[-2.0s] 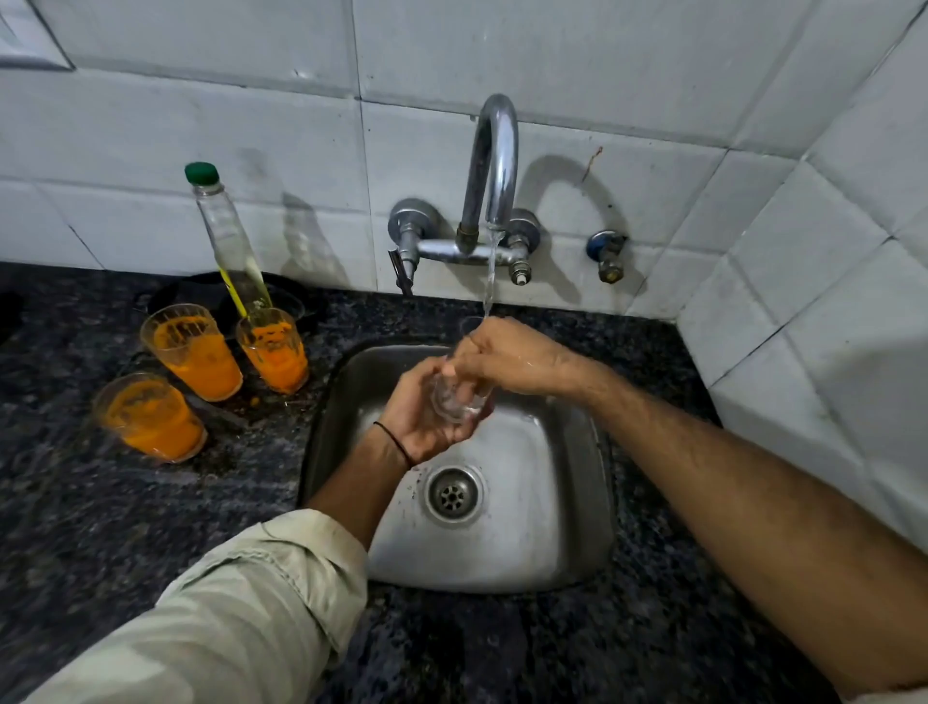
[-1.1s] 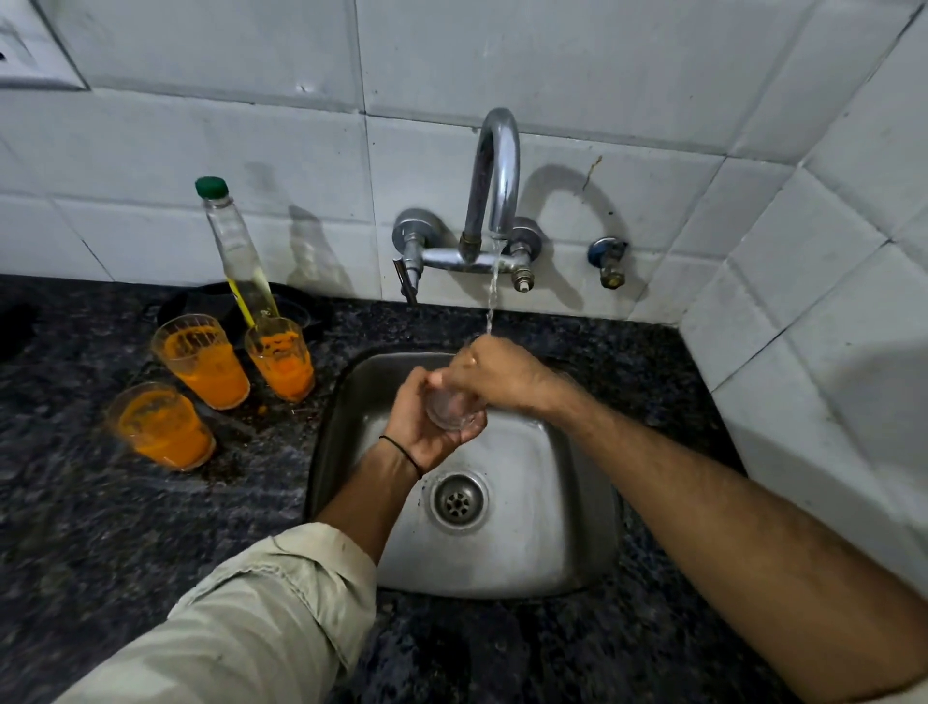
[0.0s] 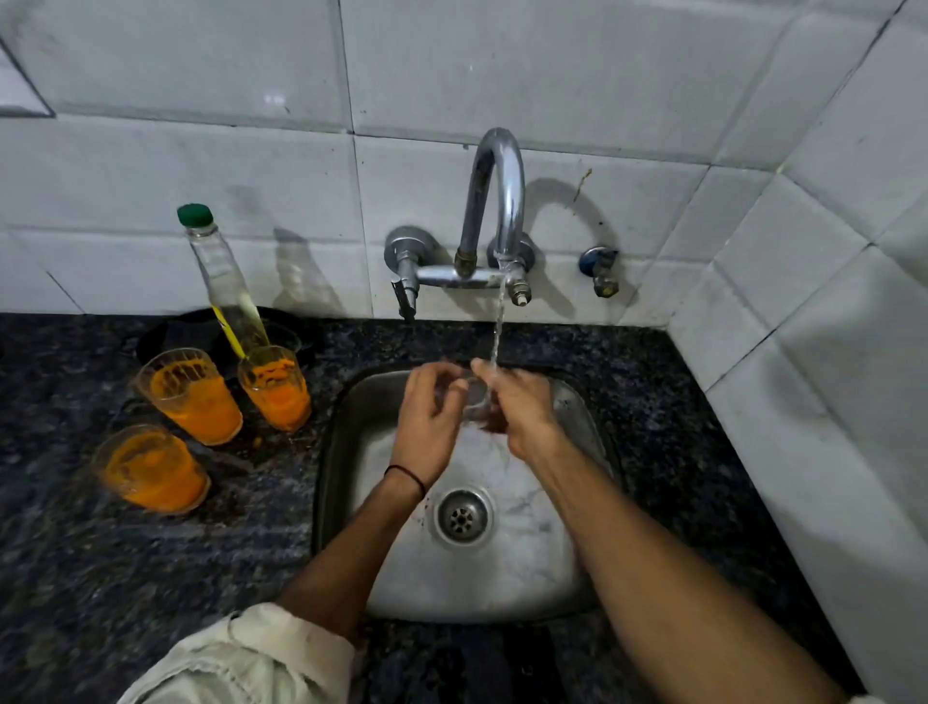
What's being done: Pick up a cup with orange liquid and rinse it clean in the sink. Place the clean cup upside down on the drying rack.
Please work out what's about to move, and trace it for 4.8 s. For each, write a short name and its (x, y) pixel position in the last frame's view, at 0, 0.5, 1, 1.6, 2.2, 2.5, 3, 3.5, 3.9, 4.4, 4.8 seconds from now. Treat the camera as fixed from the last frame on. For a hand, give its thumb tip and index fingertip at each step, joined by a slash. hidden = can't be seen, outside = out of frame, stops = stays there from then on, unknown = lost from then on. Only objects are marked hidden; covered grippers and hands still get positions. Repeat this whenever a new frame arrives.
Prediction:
clear drinking glass: (473, 392) (468, 384) (474, 384) (491, 434) (484, 481) (393, 450) outside outside outside outside outside
left hand: (460, 378)/(463, 374) (418, 319)/(406, 273) (482, 376)/(463, 354) (515, 420)/(483, 373) (474, 444)/(447, 398) (246, 467)/(267, 454) outside outside outside outside outside
right hand: (471, 365)/(475, 377) (442, 361)/(474, 374) (499, 343)/(491, 356) (511, 442)/(500, 439) (442, 499)/(464, 451) (356, 476)/(386, 444) outside outside outside outside outside

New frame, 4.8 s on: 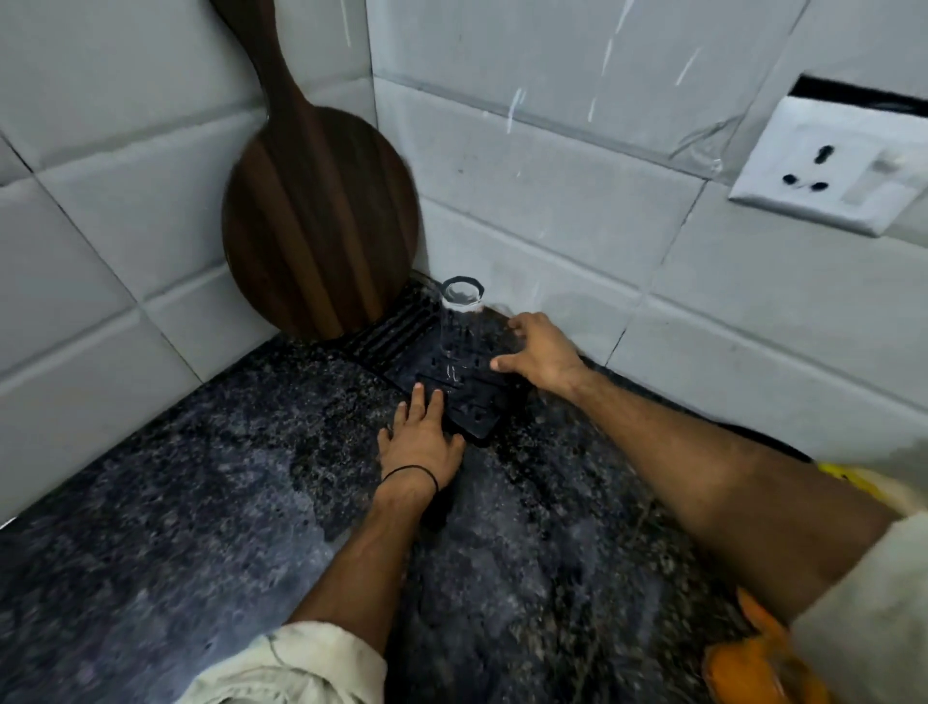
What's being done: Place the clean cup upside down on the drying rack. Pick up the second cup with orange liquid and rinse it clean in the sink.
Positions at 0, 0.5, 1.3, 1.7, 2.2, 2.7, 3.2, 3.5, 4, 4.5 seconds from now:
clear drinking glass: (757, 674) (757, 674) outside outside outside outside outside outside outside outside
left hand: (461, 431)/(435, 388) (608, 606)/(600, 583) outside/(667, 664) outside outside outside outside outside outside outside
right hand: (490, 366)/(513, 327) (737, 513)/(735, 518) outside outside outside outside outside outside outside outside

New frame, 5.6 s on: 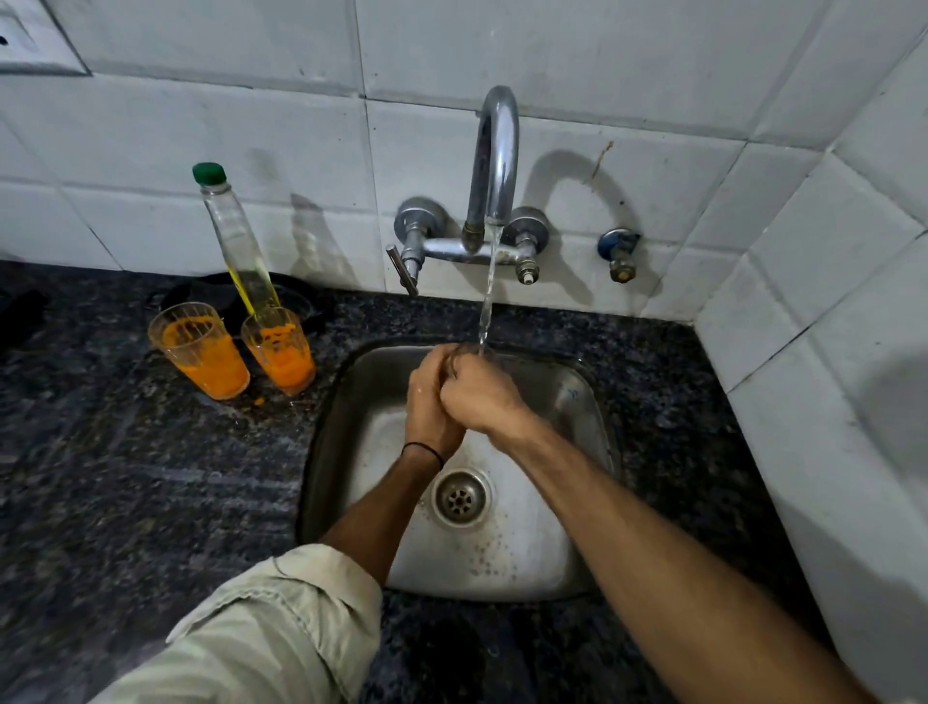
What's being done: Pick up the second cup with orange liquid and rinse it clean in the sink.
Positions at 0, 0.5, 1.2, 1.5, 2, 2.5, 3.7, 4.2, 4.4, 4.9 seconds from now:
clear drinking glass: (461, 377) (473, 384) (472, 387) (469, 400) (437, 458) (474, 407) (466, 382) (480, 373) (466, 378) (478, 379)
left hand: (467, 376)/(469, 358) (501, 403)/(487, 381) (486, 417)/(476, 359) (457, 423)/(464, 366) (457, 454)/(470, 447) (497, 415)/(484, 384) (488, 414)/(473, 366) (478, 375)/(477, 350) (489, 407)/(478, 354) (479, 379)/(484, 370)
right hand: (443, 386)/(434, 389) (487, 417)/(475, 414) (475, 424)/(455, 417) (471, 360)/(458, 379) (415, 411)/(431, 434) (463, 397)/(472, 407) (520, 413)/(467, 409) (448, 373)/(440, 375) (493, 406)/(449, 397) (450, 388)/(441, 389)

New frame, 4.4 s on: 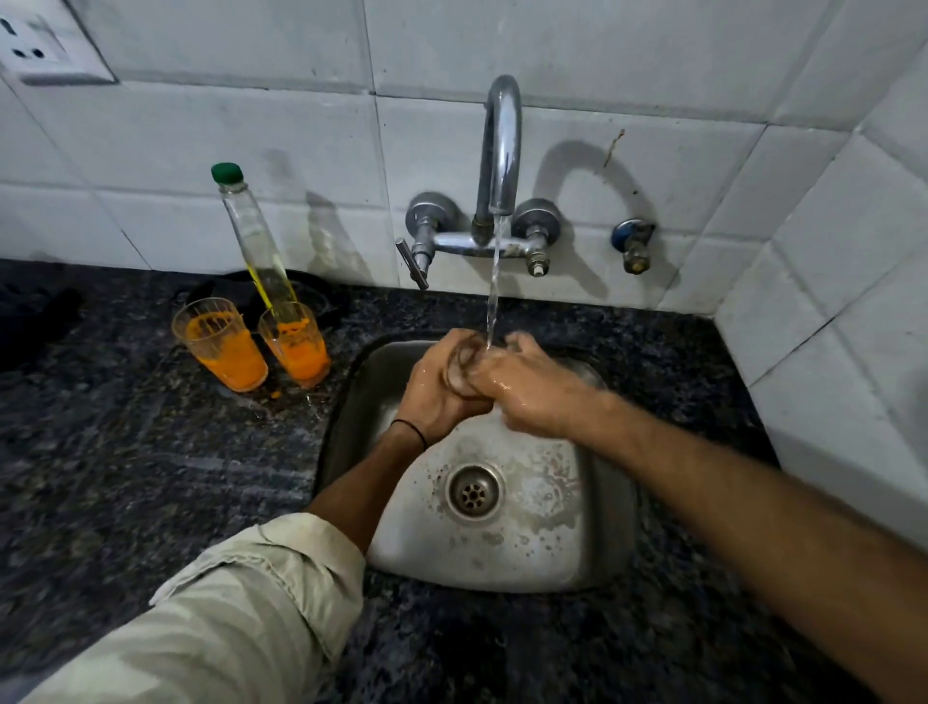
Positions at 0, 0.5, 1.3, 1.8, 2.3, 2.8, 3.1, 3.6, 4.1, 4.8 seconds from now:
clear drinking glass: (474, 370) (487, 371) (466, 369) (471, 389) (458, 444) (460, 449) (477, 376) (492, 374) (485, 370) (481, 380)
left hand: (497, 399)/(486, 346) (487, 370)/(493, 362) (481, 387)/(475, 356) (488, 402)/(486, 364) (487, 415)/(488, 438) (490, 453)/(499, 441) (495, 380)/(483, 376) (522, 375)/(502, 376) (503, 358)/(490, 355) (509, 376)/(497, 356)
right hand: (501, 397)/(458, 389) (459, 380)/(450, 381) (474, 402)/(444, 398) (443, 373)/(439, 387) (469, 387)/(465, 407) (435, 394)/(447, 419) (443, 344)/(467, 365) (446, 325)/(477, 355) (451, 314)/(475, 350) (448, 336)/(474, 360)

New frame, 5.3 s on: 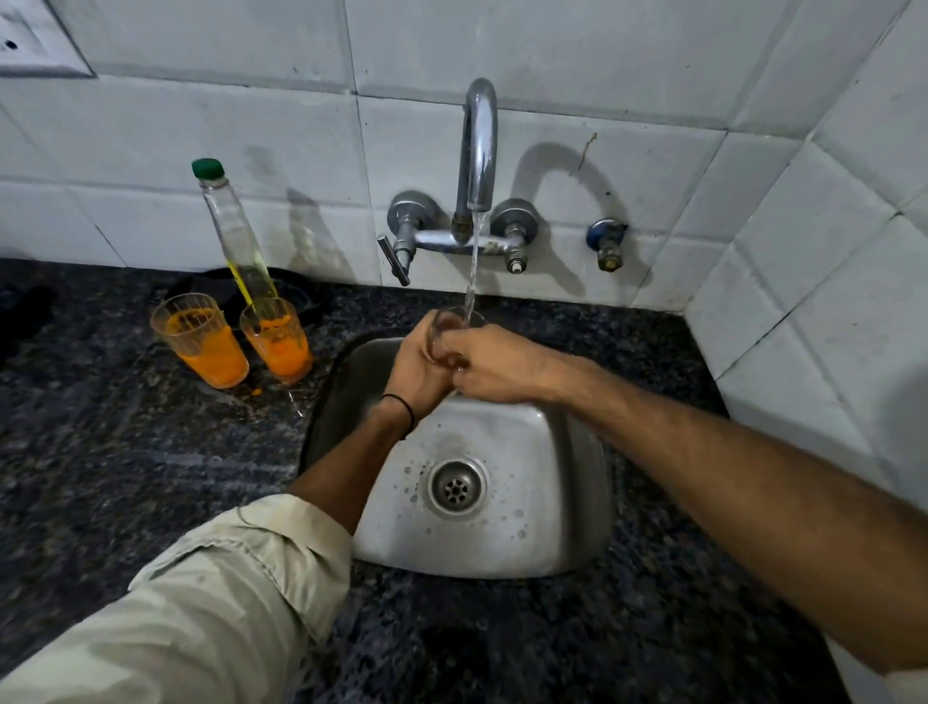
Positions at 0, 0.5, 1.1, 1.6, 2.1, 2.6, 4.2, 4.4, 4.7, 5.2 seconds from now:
clear drinking glass: (455, 345) (461, 348) (448, 357) (454, 363) (439, 362) (444, 379) (448, 416) (433, 421) (419, 441) (436, 417)
left hand: (479, 360)/(466, 330) (473, 357)/(476, 339) (466, 371)/(459, 341) (463, 406)/(464, 357) (452, 396)/(449, 351) (462, 389)/(456, 357) (463, 384)/(451, 389) (437, 389)/(433, 398) (400, 409)/(434, 436) (429, 394)/(452, 404)
right hand: (448, 370)/(441, 374) (437, 359)/(436, 362) (442, 372)/(438, 362) (484, 384)/(448, 379) (459, 398)/(432, 399) (412, 345)/(412, 375) unknown

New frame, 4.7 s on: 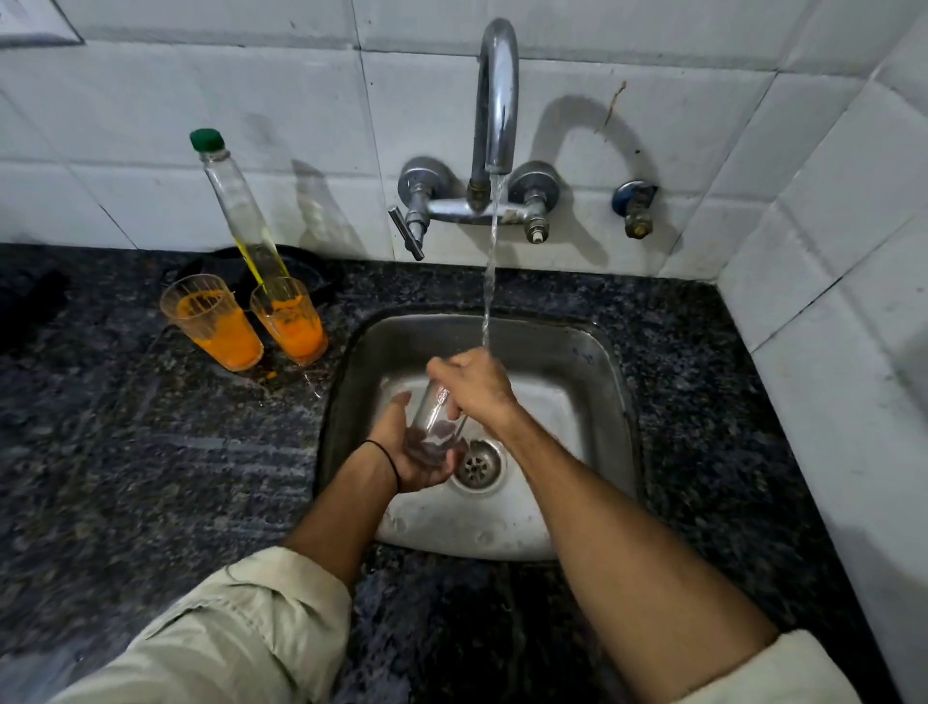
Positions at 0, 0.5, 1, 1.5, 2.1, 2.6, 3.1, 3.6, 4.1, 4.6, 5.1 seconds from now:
clear drinking glass: (438, 422) (454, 398) (472, 370) (471, 369) (468, 366) (462, 358) (462, 365) (458, 368) (461, 354) (461, 359) (467, 373)
left hand: (417, 390)/(453, 417) (447, 374)/(470, 384) (473, 347)/(498, 356) (475, 349)/(503, 358) (459, 341)/(487, 345) (449, 343)/(479, 344) (448, 349)/(475, 345) (422, 333)/(459, 350) (428, 338)/(445, 344) (425, 344)/(464, 350) (436, 345)/(471, 356)
right hand: (434, 366)/(437, 395) (425, 363)/(451, 388) (439, 343)/(480, 368) (444, 341)/(481, 365) (444, 355)/(456, 368) (460, 373)/(445, 364) (435, 363)/(449, 374) (497, 392)/(471, 386) (449, 387)/(431, 379) (461, 388)/(445, 397) (486, 392)/(463, 387)

